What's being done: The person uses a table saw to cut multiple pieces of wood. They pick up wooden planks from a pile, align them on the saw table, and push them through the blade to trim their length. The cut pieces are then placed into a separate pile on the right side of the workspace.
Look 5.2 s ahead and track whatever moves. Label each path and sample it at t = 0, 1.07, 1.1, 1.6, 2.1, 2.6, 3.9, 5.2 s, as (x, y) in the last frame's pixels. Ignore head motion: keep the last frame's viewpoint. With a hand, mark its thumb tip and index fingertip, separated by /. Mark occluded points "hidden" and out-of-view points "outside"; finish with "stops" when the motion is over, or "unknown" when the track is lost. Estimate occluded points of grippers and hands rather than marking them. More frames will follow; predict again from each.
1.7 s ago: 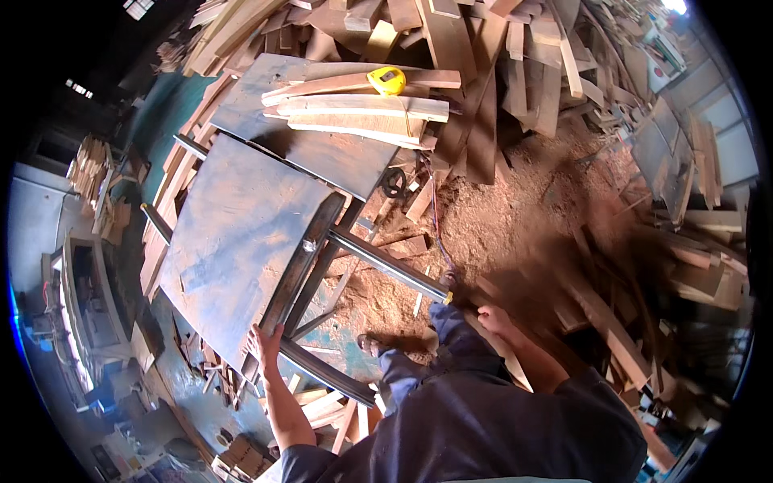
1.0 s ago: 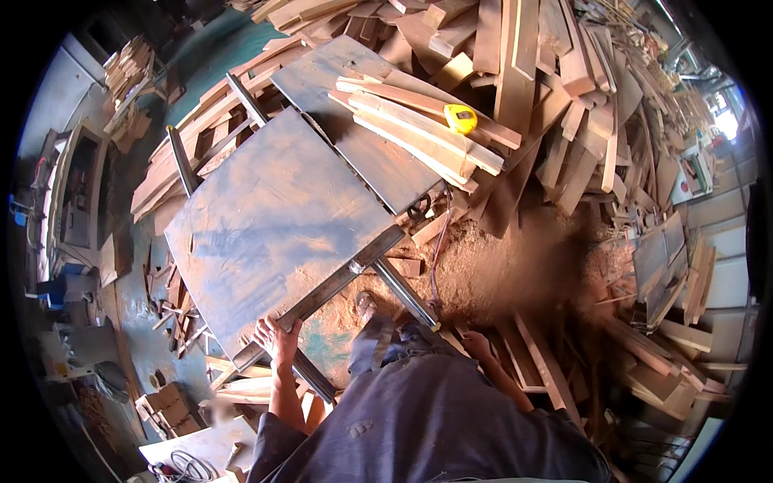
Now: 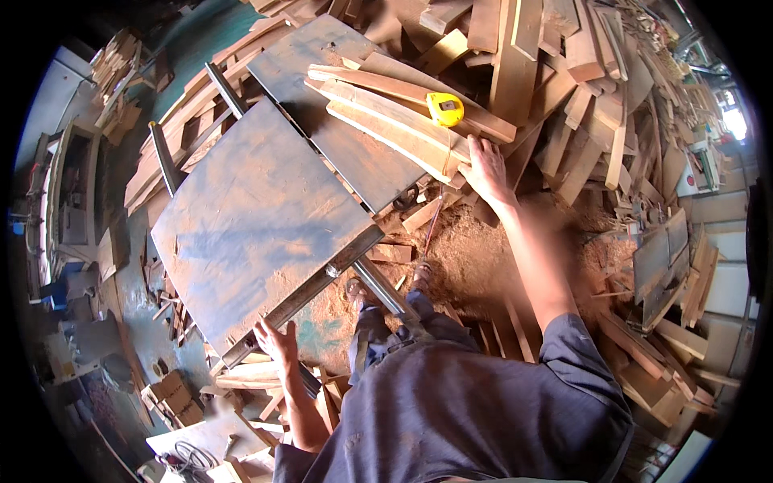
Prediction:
pale squared wood strip: (399, 117) (296, 260) (299, 263) (252, 431) (243, 421) stops
long flat brown plank: hidden hidden hidden (254, 461) (254, 461) (254, 461) (251, 460) (191, 423)
left hand: (290, 324)/(261, 320) (350, 265)/(340, 256) (343, 262)/(334, 256) (258, 423)/(254, 425) (242, 414)/(241, 425) (231, 431)/(229, 438) (267, 453)/(270, 470) (181, 442)/(179, 434)
right hand: (462, 166)/(473, 136) (409, 305)/(397, 285) (407, 308)/(396, 290) (384, 276)/(380, 265) (393, 276)/(390, 264) (401, 290)/(399, 278) (332, 324)/(327, 314) (224, 346)/(230, 351)

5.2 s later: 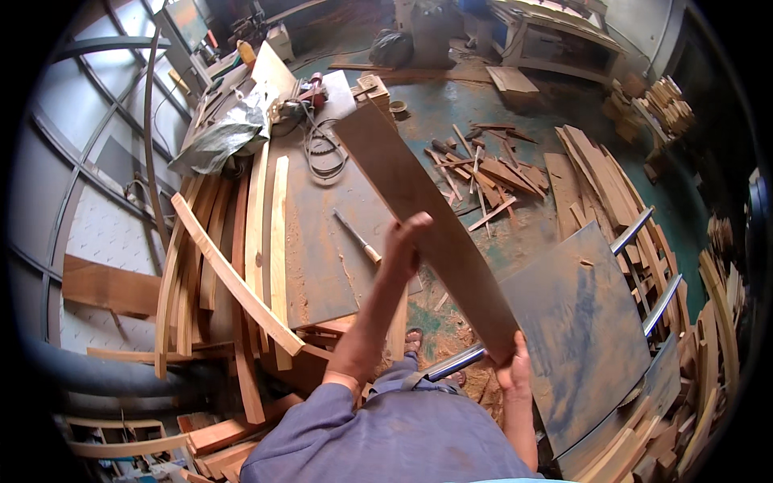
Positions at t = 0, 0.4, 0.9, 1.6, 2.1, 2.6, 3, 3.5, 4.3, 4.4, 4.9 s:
long flat brown plank: (429, 229) (486, 330) (457, 298) (347, 29) (347, 29) hidden hidden hidden hidden hidden hidden
long curved wood slat: (230, 280) (230, 280) (230, 280) (230, 280) (230, 280) (230, 280) (230, 280) (230, 280) (218, 282) (213, 273) (206, 277)
yellowish wood slat: (279, 254) (279, 254) (279, 254) (279, 254) (279, 254) (279, 254) (279, 254) (279, 254) (252, 236) (250, 234) (242, 236)
left hand: (423, 219)/(427, 211) (491, 332)/(487, 320) (461, 306)/(460, 300) (378, 291)/(376, 278) (427, 327)/(428, 311) (405, 382)/(400, 365) (366, 344)/(351, 329) (394, 264)/(374, 255) (260, 274)/(245, 266) (253, 274)/(239, 266) (241, 271)/(231, 268)
right hand: (519, 333)/(504, 328) (519, 433)/(508, 429) (494, 413)/(482, 413) (479, 290)/(487, 280) (490, 358)/(494, 346) (521, 424)/(524, 415) (499, 427)/(502, 417) (493, 417)/(499, 406) (449, 375)/(453, 366) (456, 376)/(459, 367) (459, 395)/(464, 387)

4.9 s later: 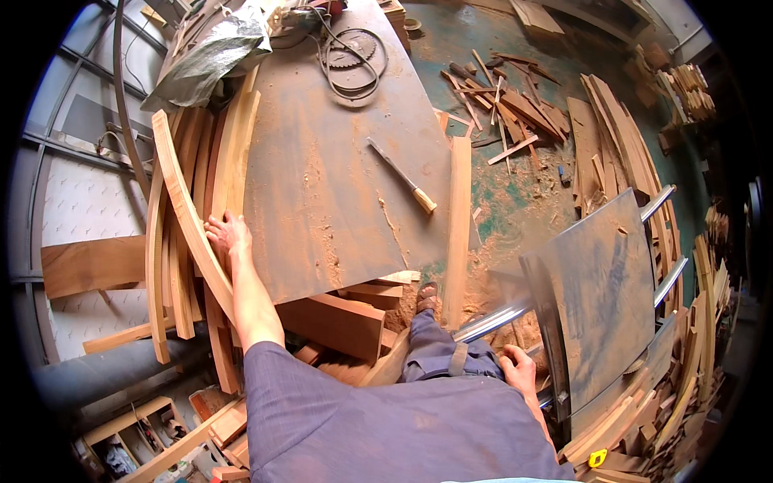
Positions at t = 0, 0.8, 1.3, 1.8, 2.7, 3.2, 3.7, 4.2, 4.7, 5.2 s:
pale squared wood strip: (458, 232) (448, 227) (367, 237) (262, 244) (337, 219) (535, 291) (590, 398) (586, 416) (582, 423) (582, 423)
yellowish wood slat: (239, 175) (247, 211) (247, 211) (247, 211) (247, 211) hidden hidden hidden hidden hidden
left hand: (239, 217)/(226, 214) (459, 196)/(426, 176) (352, 200)/(328, 190) (271, 232)/(258, 217) (331, 213)/(331, 220) (536, 300)/(529, 281) (536, 362)/(551, 348) (538, 354)/(554, 330) (538, 353)/(556, 338) (541, 356)/(557, 337)
right hand: (503, 358)/(507, 348) (519, 357)/(522, 347) (514, 357)/(517, 346) (508, 360)/(512, 350) (501, 354)/(505, 343) (518, 344)/(519, 326) (554, 426)/(547, 421) (554, 430)/(562, 437) (569, 471)/(576, 475) (577, 471)/(578, 473)

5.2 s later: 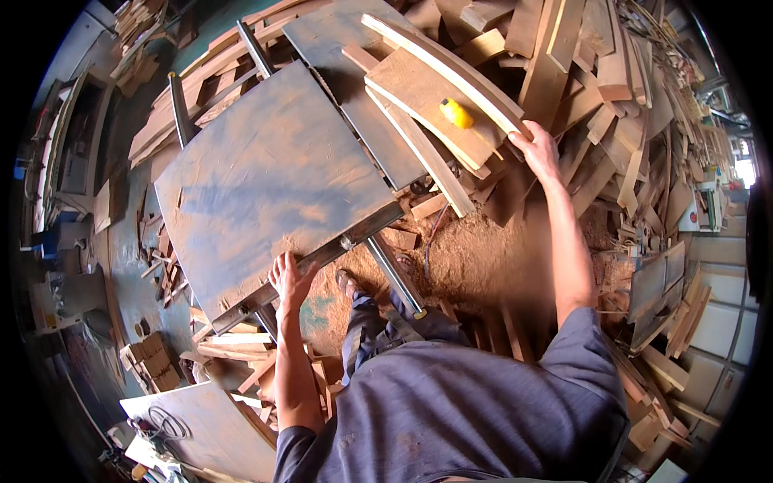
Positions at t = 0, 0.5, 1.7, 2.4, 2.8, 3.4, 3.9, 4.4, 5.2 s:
yellow tape measure: (457, 114) (387, 173) (231, 421) (220, 431) stops
curved reddish wood strip: (449, 70) (378, 117) (313, 197) (278, 235) (259, 240) (290, 202) (312, 227) (313, 234) (319, 227)
wide curved wooden boards: (432, 106) (432, 106) (432, 106) (432, 106) (432, 106) (432, 106) (448, 101) (450, 96) (437, 94)
left hand: (313, 267)/(290, 252) (407, 191)/(381, 171) (242, 408)/(232, 418) (207, 396)/(198, 405) (257, 265)/(259, 259) (268, 271)/(258, 270) (303, 267)/(284, 245) (311, 259)/(302, 242) (314, 238)/(308, 227)
right hand: (512, 134)/(521, 123) (431, 201)/(444, 196) (393, 247)/(390, 237) (309, 280)/(303, 290) (281, 320)/(284, 302) (497, 152)/(503, 161) (493, 138)/(493, 147) (502, 115)/(495, 124) (470, 110)/(482, 130)

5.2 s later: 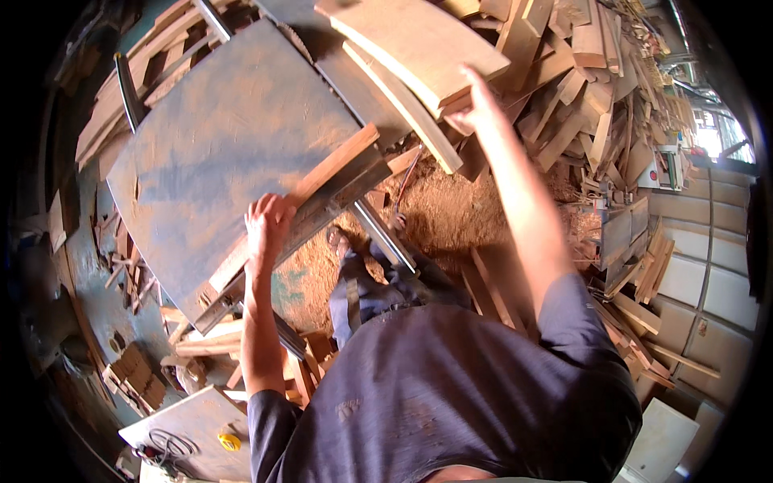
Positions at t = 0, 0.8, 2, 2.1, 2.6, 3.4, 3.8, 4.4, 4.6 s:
pale squared wood strip: (405, 105) (405, 105) (405, 105) (405, 105) (405, 105) (417, 87) stops
wide curved wooden boards: (417, 48) (400, 58) (486, 52) outside outside stops
rough bark-edged wood strip: hidden hidden (492, 26) (492, 26) (492, 26) (505, 46) (506, 43) (352, 227) (333, 218)
long reddish-brown wood strip: hidden hidden (570, 2) (570, 2) (570, 2) (430, 43) (410, 49) stops
left hand: (291, 212)/(283, 200) (412, 75)/(414, 77) (552, 75)/(523, 59) (569, 19)/(528, 3) (443, 137)/(415, 127) (430, 63)/(392, 66) (399, 116)/(371, 117) (337, 255)/(314, 256) (337, 292)/(317, 293)
right hand: (458, 65)/(463, 84) (451, 79)/(441, 88) (562, 94)/(538, 90) (579, 29)/(547, 22) (468, 73)/(463, 67) (513, 94)/(510, 99) (518, 102)/(515, 90) (450, 223)/(431, 192) (437, 232)/(422, 199)

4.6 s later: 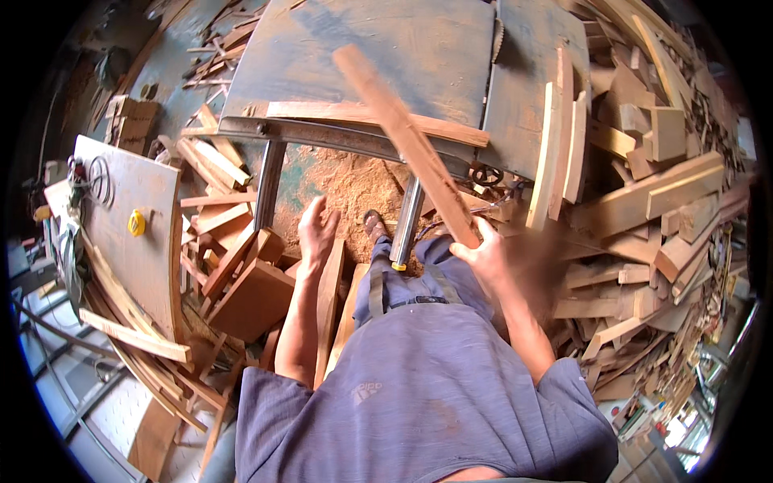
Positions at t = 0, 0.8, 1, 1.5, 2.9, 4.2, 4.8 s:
sliding metal saw table: (368, 66) (366, 61) (363, 66) (349, 75) stops
curved reddish wood strip: (379, 118) (379, 118) (379, 118) (369, 120) (440, 126) (397, 133) (405, 134)
rough bark-edged wood strip: (408, 145) (571, 159) (575, 147) stops
left hand: (338, 212)/(324, 197) (293, 153)/(281, 137) (278, 143)/(267, 130) (270, 148)/(265, 136) (130, 153)/(124, 156) (368, 150)/(370, 135) (380, 154)/(384, 127)
right hand: (454, 246)/(467, 217) (554, 206)/(571, 203) (539, 206)/(553, 198) (379, 133)/(382, 112) (471, 161)/(474, 135) (425, 152)/(419, 126) (406, 137)/(406, 130)

